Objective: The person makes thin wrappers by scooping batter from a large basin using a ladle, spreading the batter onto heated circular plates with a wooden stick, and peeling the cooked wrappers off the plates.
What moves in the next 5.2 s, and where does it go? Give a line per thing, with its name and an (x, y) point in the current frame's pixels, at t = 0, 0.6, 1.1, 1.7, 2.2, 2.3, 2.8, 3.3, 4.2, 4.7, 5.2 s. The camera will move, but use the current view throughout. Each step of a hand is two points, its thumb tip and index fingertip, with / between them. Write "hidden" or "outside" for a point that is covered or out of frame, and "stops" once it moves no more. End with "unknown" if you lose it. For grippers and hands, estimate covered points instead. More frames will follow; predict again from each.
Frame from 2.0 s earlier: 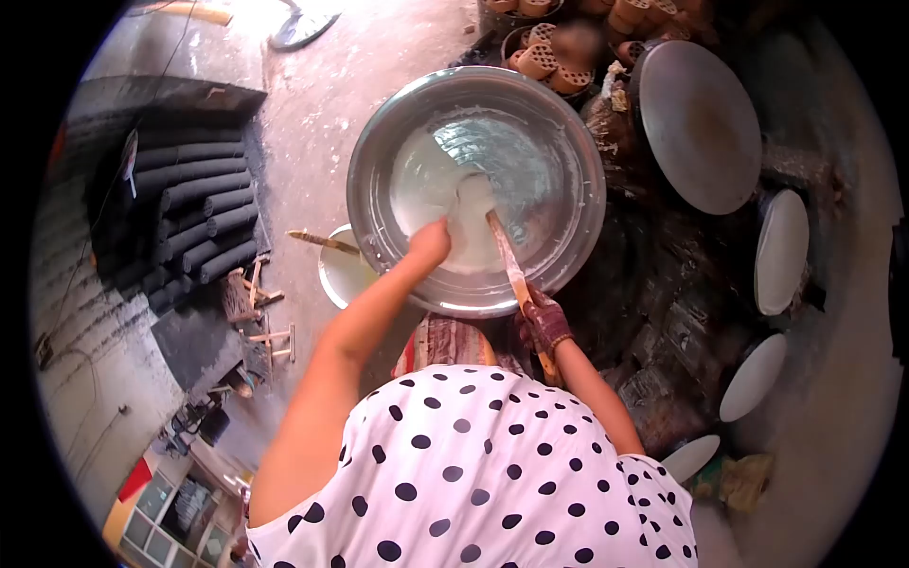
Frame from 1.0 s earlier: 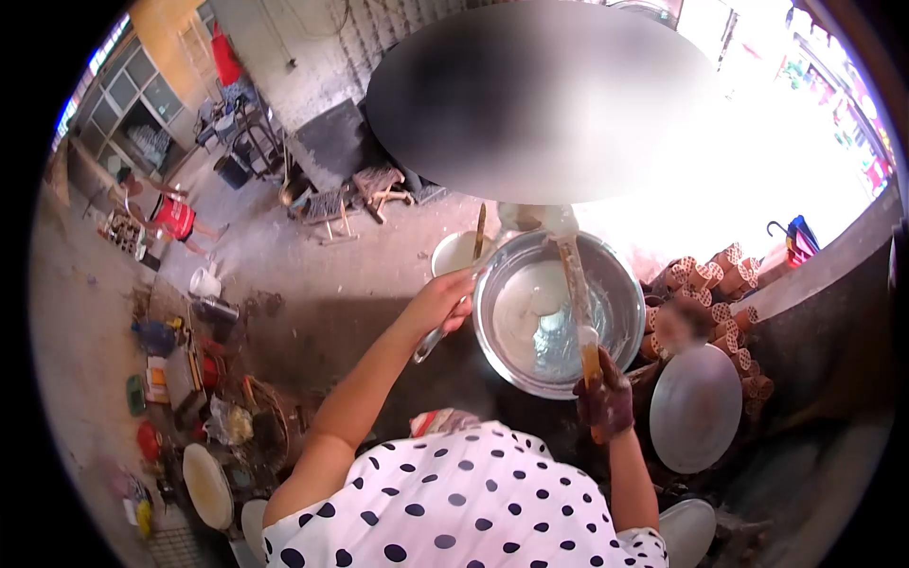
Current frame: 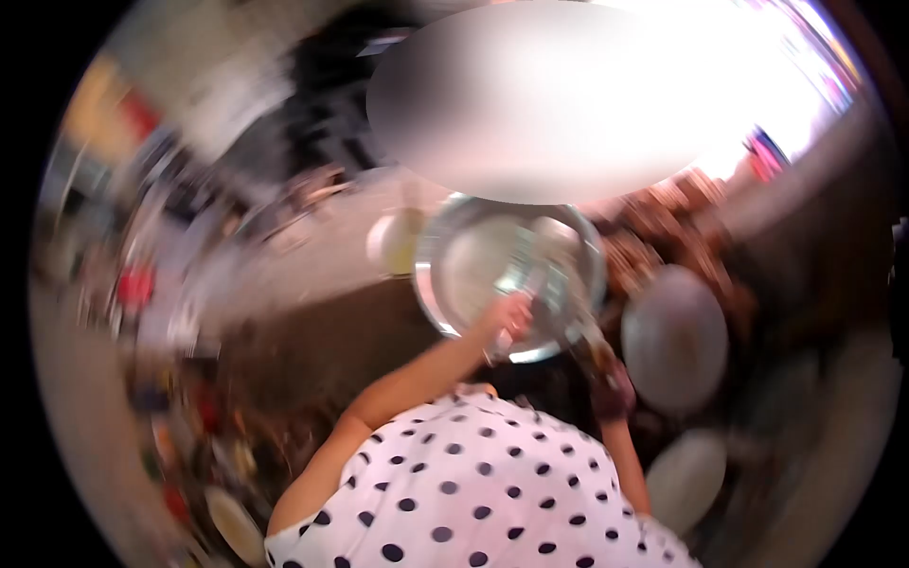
metal ladle: (531, 273) (706, 365) (714, 339) (631, 297) (527, 315) (530, 314) (534, 319) (531, 323) (526, 335) (536, 348) (542, 354)
flat wooden spreading stick: (587, 315) (708, 429) (697, 407) (700, 382) (702, 362) (707, 383) (706, 369) (710, 357) (700, 349) (679, 346) (688, 358)
left hand: (528, 308)/(536, 307) (699, 366)/(701, 369) (699, 350)/(703, 343) (610, 323)/(615, 313) (515, 332)/(521, 328) (516, 333)/(522, 329) (521, 335)/(528, 332) (516, 341)/(523, 337) (515, 350)/(522, 347) (526, 364)/(532, 360) (531, 375)/(538, 369)
right hand: (601, 376)/(609, 358) (685, 469)/(704, 458) (672, 431)/(682, 427) (675, 401)/(680, 398) (685, 394)/(689, 389) (686, 401)/(689, 398) (692, 389)/(697, 383) (694, 381)/(701, 374) (691, 376)/(699, 365) (688, 378)/(696, 363) (691, 387)/(698, 373)

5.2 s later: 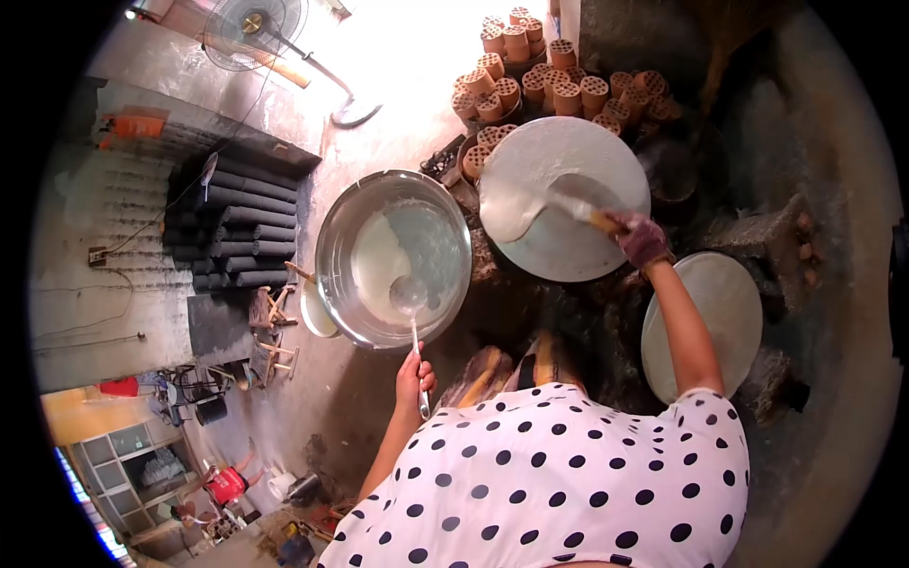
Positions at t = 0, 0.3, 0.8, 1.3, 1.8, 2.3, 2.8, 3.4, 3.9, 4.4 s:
metal ladle: (413, 329) (411, 323) (377, 329) (351, 339) (365, 330) (409, 323) (425, 310) (427, 312) (433, 321) (453, 308)
flat wooden spreading stick: (575, 207) (583, 265) (511, 258) (510, 266) (530, 278) (583, 283) (619, 265) (583, 232) (600, 252) (604, 245)
left hand: (416, 354)/(423, 343) (409, 346)/(417, 337) (374, 355)/(384, 344) (347, 362)/(356, 352) (358, 355)/(369, 343) (399, 352)/(412, 340) (415, 346)/(428, 331) (415, 344)/(429, 332) (424, 358)/(436, 342) (444, 338)/(454, 325)
right hand: (608, 232)/(601, 212) (621, 299)/(618, 276) (503, 295)/(500, 298) (500, 300)/(496, 305) (531, 319)/(527, 324) (588, 332)/(583, 337) (613, 308)/(606, 314) (594, 283)/(601, 273) (607, 285)/(612, 268) (610, 286)/(614, 276)

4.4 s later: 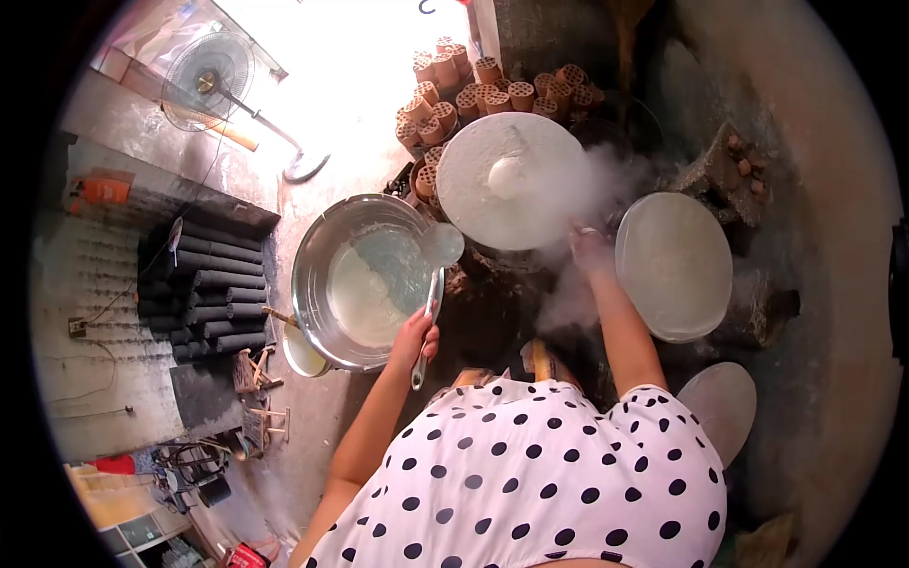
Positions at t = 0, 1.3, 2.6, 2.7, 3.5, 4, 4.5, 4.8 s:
metal ladle: (433, 284) (337, 291) (537, 279) (566, 300) (571, 545) outside (474, 549) (359, 416)
flat wooden spreading stick: (557, 203) (494, 294) (732, 264) (800, 329) outside outside outside (559, 480)
thin round cooked wrapper: (675, 267) (675, 267) (696, 272) (738, 308) outside outside hidden hidden
left hand: (430, 314)/(437, 302) (341, 340)/(351, 321) (505, 347)/(521, 323) (524, 358)/(538, 333) (542, 531)/(552, 538) outside (442, 544)/(464, 548) (349, 443)/(360, 428)
right hand: (572, 236)/(573, 229) (533, 335)/(540, 321) (717, 276)/(717, 290) (762, 342)/(757, 353) outside outside outside (528, 504)/(528, 496)

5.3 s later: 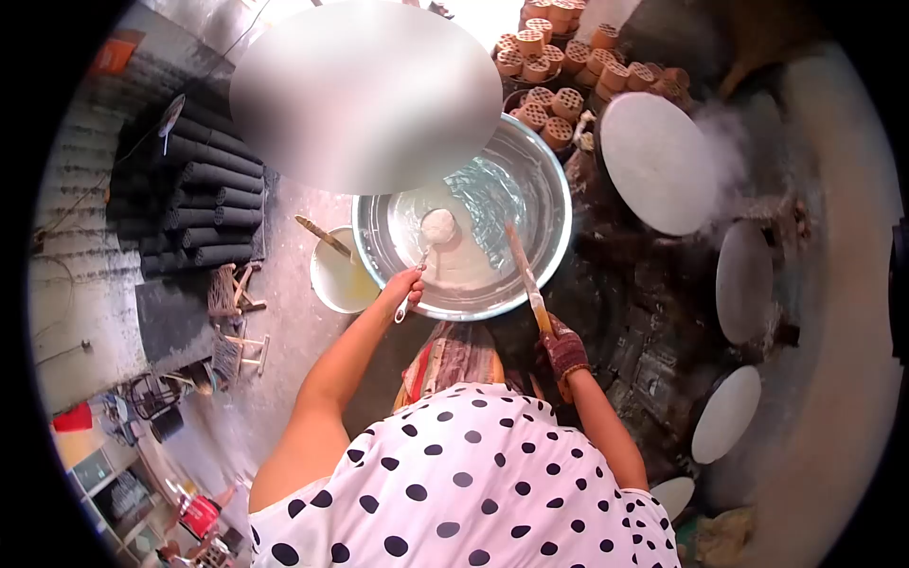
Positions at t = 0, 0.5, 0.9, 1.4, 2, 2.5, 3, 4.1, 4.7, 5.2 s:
metal ladle: (426, 257) (425, 212) (432, 224) (434, 257) (359, 284) (444, 271) (471, 252) (791, 315) (772, 298) (776, 218)
flat wooden spreading stick: (531, 288) (485, 244) (482, 252) (517, 306) (537, 274) (553, 298) (567, 291) (765, 385) (762, 360) (749, 331)
left hand: (420, 272)/(427, 268) (419, 227)/(422, 227) (430, 243)/(431, 242) (429, 287)/(436, 276) (362, 341)/(375, 313) (431, 309)/(444, 292) (459, 289)/(470, 271) (784, 315)/(783, 318) (761, 307)/(758, 302) (761, 236)/(763, 219)
right hand: (545, 333)/(544, 316) (501, 270)/(498, 264) (495, 278)/(493, 275) (532, 333)/(526, 309) (587, 325)/(574, 300) (590, 340)/(590, 321) (590, 339)/(597, 316) (736, 422)/(750, 417) (741, 384)/(747, 380) (737, 340)/(734, 340)

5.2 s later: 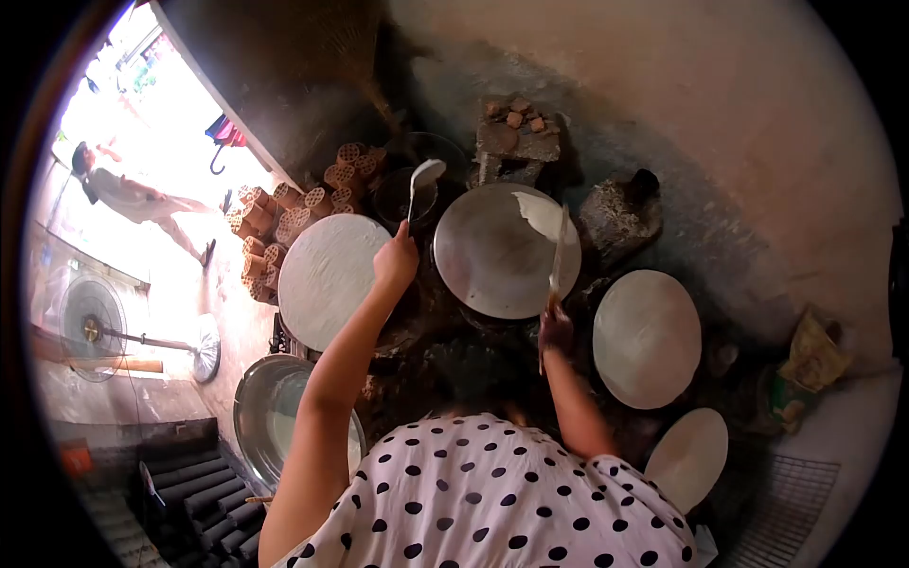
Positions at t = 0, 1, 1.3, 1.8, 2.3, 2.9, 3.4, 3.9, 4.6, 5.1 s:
metal ladle: (412, 203) (397, 337) (404, 344) (410, 355) (411, 356) (412, 370) (410, 392) (397, 400) (340, 444) (339, 432)
flat wooden spreading stick: (555, 277) (531, 235) (557, 238) (539, 237) (511, 250) (506, 251) (525, 272) (572, 275) (450, 302) (503, 332)
left hand: (413, 241)/(405, 222) (398, 380)/(402, 363) (409, 387)/(411, 370) (418, 398)/(421, 380) (418, 397)/(420, 379) (423, 408)/(422, 390) (424, 429)/(423, 414) (406, 438)/(406, 421) (347, 480)/(352, 464) (346, 466)/(355, 451)
right hand: (549, 303)/(555, 300) (540, 271)/(545, 261) (563, 266)/(566, 257) (555, 267)/(559, 258) (549, 269)/(548, 264) (549, 268)/(546, 257) (568, 274)/(557, 264) (590, 298)/(585, 293) (456, 326)/(453, 337) (499, 340)/(494, 345)

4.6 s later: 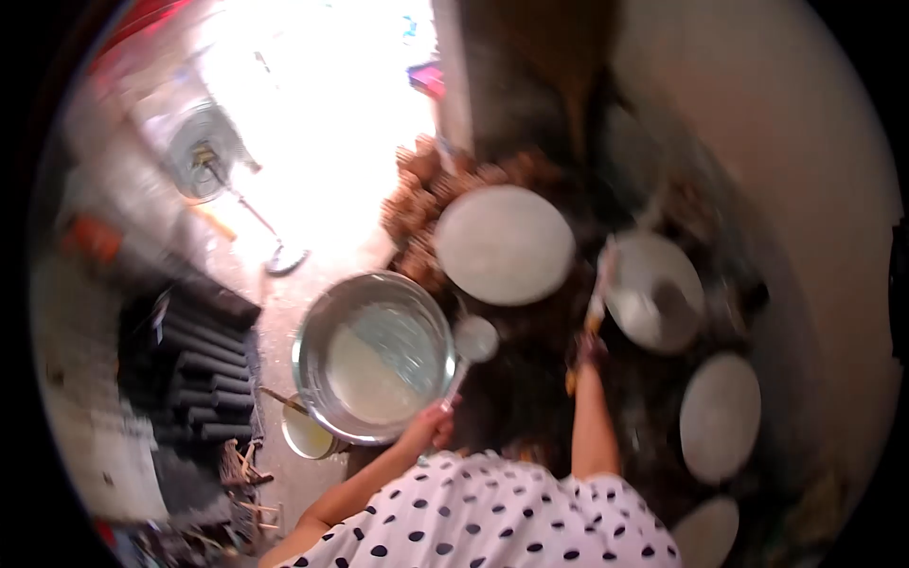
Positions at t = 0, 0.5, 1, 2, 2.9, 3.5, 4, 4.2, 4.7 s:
metal ladle: (462, 372) (471, 359) (546, 356) (580, 346) (591, 350) (644, 308) (628, 316) (598, 352) (632, 479)
flat wooden spreading stick: (596, 310) (629, 353) (642, 350) (695, 338) (682, 331) (645, 339) (668, 326) (636, 340) (591, 487)
left hand: (447, 409)/(457, 398) (457, 394)/(469, 387) (525, 388)/(534, 377) (561, 380)/(572, 366) (575, 379)/(581, 370) (646, 322)/(645, 329) (616, 333)/(624, 331) (584, 368)/(593, 363) (586, 478)/(599, 483)
right hand: (590, 332)/(584, 340) (623, 358)/(615, 362) (638, 372)/(633, 380) (682, 366)/(683, 362) (683, 354)/(679, 353) (646, 370)/(646, 370) (667, 348)/(667, 345) (641, 368)/(642, 363) (573, 518)/(582, 514)

